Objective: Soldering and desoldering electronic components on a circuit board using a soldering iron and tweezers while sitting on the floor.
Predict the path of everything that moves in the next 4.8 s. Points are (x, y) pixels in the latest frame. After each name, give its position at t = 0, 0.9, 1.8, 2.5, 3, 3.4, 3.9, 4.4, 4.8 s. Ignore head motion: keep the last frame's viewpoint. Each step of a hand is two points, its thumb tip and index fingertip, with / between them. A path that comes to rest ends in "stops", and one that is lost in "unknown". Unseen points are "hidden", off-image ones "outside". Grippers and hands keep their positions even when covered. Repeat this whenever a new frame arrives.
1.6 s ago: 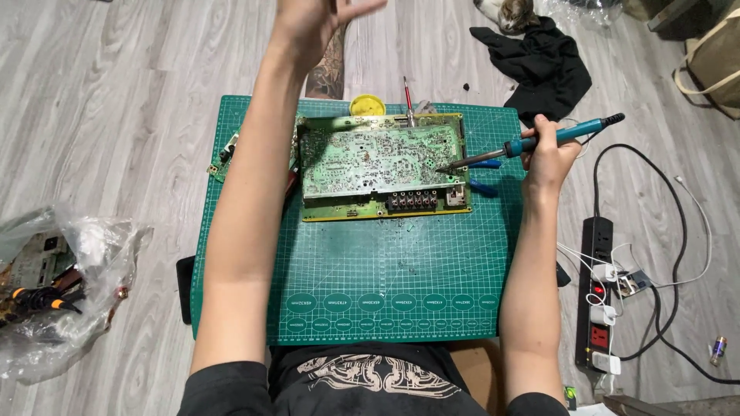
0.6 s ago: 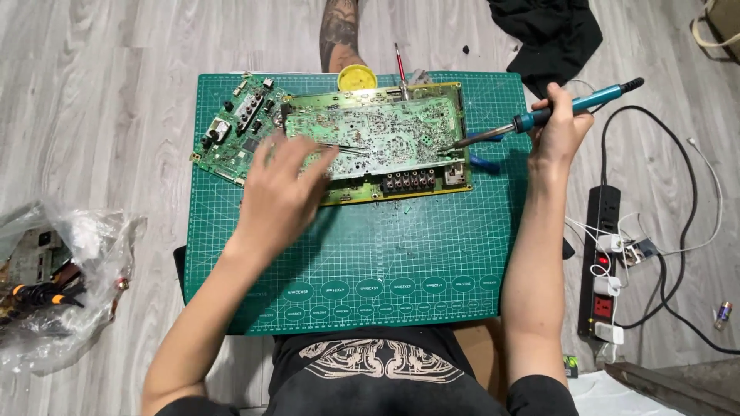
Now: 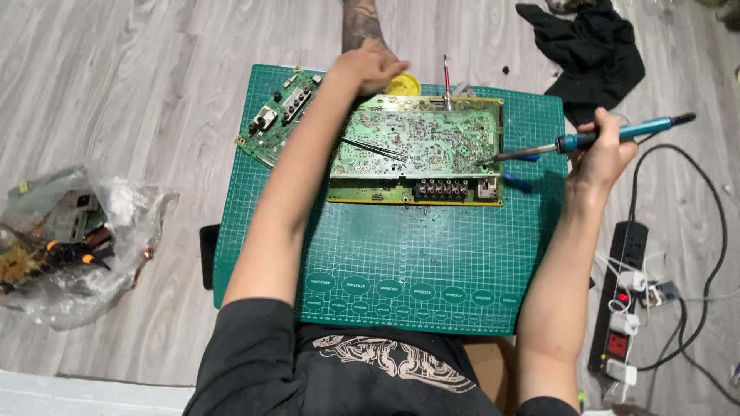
metal tweezers: (372, 148) (372, 148) (372, 148) (372, 148) (372, 148) (384, 151) (387, 155) (387, 152) (385, 145)
left hand: (408, 61)/(400, 61) (425, 41)/(403, 37) (417, 64)/(390, 86) (410, 60)/(398, 73) (375, 56)/(397, 42) (382, 140)/(386, 132) (386, 144)/(383, 149) (389, 141)/(398, 144) (388, 139)/(401, 140)
right hand: (609, 114)/(596, 124) (615, 115)/(602, 122) (614, 115)/(598, 129) (614, 114)/(595, 131) (608, 114)/(588, 130) (596, 109)/(580, 129) (590, 108)/(581, 130) (586, 106)/(575, 128) (585, 106)/(576, 127)

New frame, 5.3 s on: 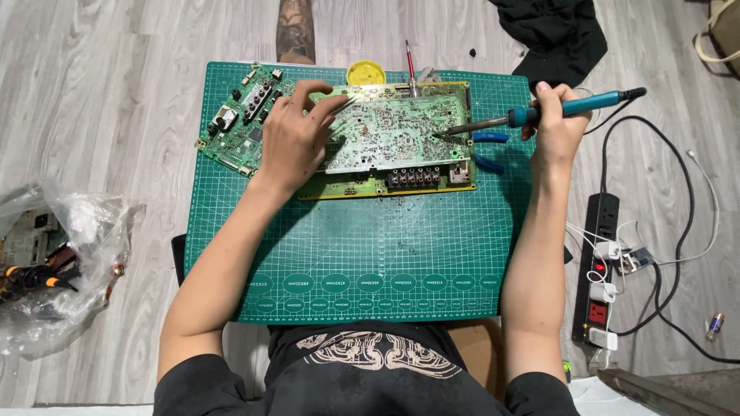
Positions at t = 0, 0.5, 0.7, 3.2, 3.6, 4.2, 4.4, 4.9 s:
metal tweezers: (336, 109) (340, 113) (340, 114) hidden hidden (305, 64) (318, 80) (330, 103)
right hand: (544, 83)/(539, 105) (540, 80)/(536, 105) (543, 82)/(540, 104) (551, 91)/(544, 110) (552, 84)/(541, 102) (549, 79)/(541, 101) (551, 77)/(542, 96) (531, 78)/(528, 93)

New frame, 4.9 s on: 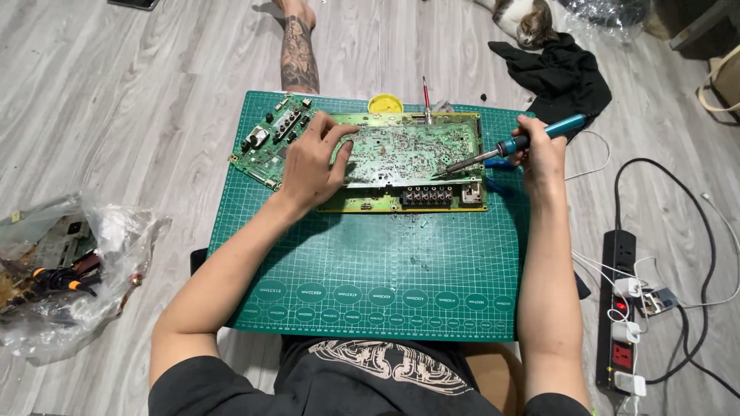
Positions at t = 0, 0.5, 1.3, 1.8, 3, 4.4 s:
metal tweezers: (343, 132) (356, 140) (360, 146) (358, 142) (360, 147) (370, 156)
left hand: (347, 139)/(356, 133) (350, 144)/(353, 137) (350, 152)/(355, 145) (347, 146)/(354, 142) (349, 147)/(366, 147) (359, 153)/(366, 154)
right hand: (521, 116)/(519, 129) (527, 118)/(526, 117) (523, 120)/(522, 124) (521, 121)/(518, 127) (527, 119)/(529, 135) (533, 118)/(534, 134)

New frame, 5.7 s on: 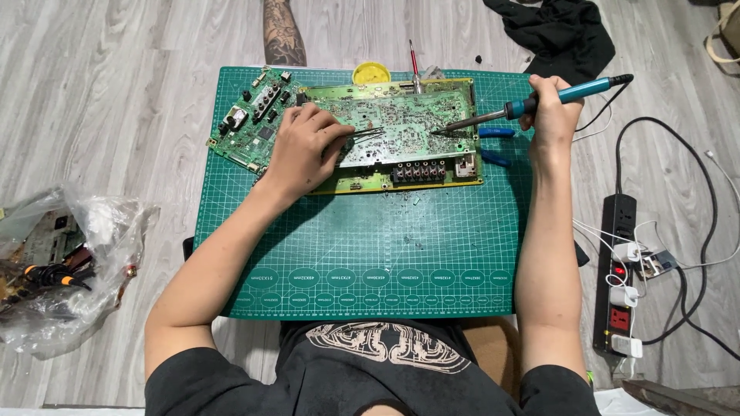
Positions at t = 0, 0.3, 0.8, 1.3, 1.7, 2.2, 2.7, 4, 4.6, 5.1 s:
teal soldering iron: (524, 106) (526, 108) (536, 105) (500, 106) (484, 111) (479, 111) (479, 110) (490, 108) (488, 118) (485, 122)
metal tweezers: (357, 134) (357, 134) (358, 131) (355, 118) (363, 128) (364, 129) (363, 121) stops
left hand: (343, 139)/(350, 129) (343, 140)/(351, 128) (343, 137)/(350, 125) (335, 130)/(359, 119) (341, 132)/(364, 122) (343, 135)/(366, 121) stops
right hand: (537, 77)/(537, 97) (540, 78)/(542, 100) (548, 80)/(547, 96) (511, 80)/(511, 103) (496, 85)/(494, 108) (488, 89)/(488, 109) (492, 83)/(490, 106) (507, 83)/(503, 103) (509, 90)/(505, 108) (506, 92)/(501, 112)

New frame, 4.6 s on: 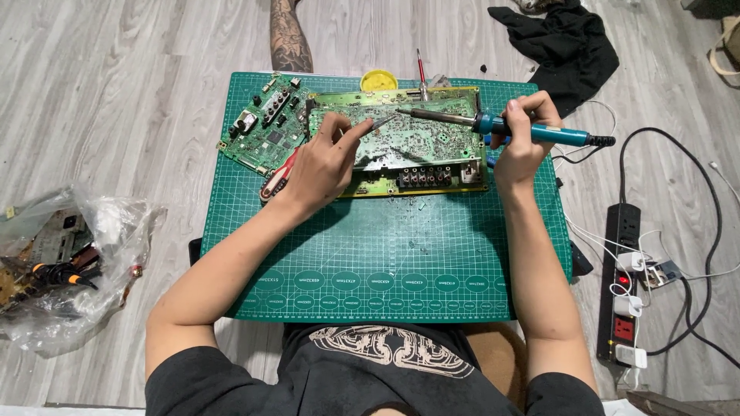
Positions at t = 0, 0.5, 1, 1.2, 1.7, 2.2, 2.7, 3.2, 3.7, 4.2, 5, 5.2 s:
right hand: (516, 97)/(511, 115) (513, 100)/(507, 118) (517, 99)/(512, 118) (513, 101)/(508, 119) (509, 101)/(505, 118) (503, 101)/(499, 120) (509, 99)/(505, 118) (505, 98)/(502, 118) (499, 100)/(498, 119) (501, 97)/(499, 117) (499, 97)/(495, 113) (500, 97)/(496, 111)

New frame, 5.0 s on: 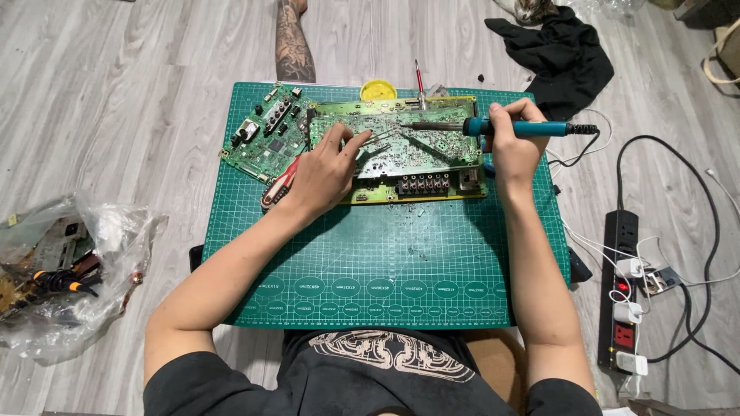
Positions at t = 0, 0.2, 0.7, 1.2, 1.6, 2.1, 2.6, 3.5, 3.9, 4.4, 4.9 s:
teal soldering iron: (484, 127) (486, 126) (484, 126) (484, 126) (490, 127) (491, 126) (491, 127) (494, 126) stops
metal tweezers: (372, 138) (370, 137) (365, 142) (360, 151) (359, 167) (355, 164) (361, 164) (362, 158) (357, 150) (351, 144) (350, 131)
left hand: (348, 147)/(368, 134) (345, 146)/(366, 132) (344, 146)/(365, 141) (347, 159)/(358, 153) (349, 171)/(351, 166) (345, 167)/(340, 165) (357, 158)/(348, 164) (350, 157)/(351, 154) (341, 150)/(344, 147) (339, 147)/(345, 143) (341, 136)/(352, 120)
right hand: (496, 104)/(493, 120) (497, 104)/(493, 118) (496, 103)/(491, 118) (495, 104)/(492, 119) (503, 103)/(500, 118) (503, 103)/(500, 119) (503, 104)/(500, 119) (507, 102)/(505, 116) stops

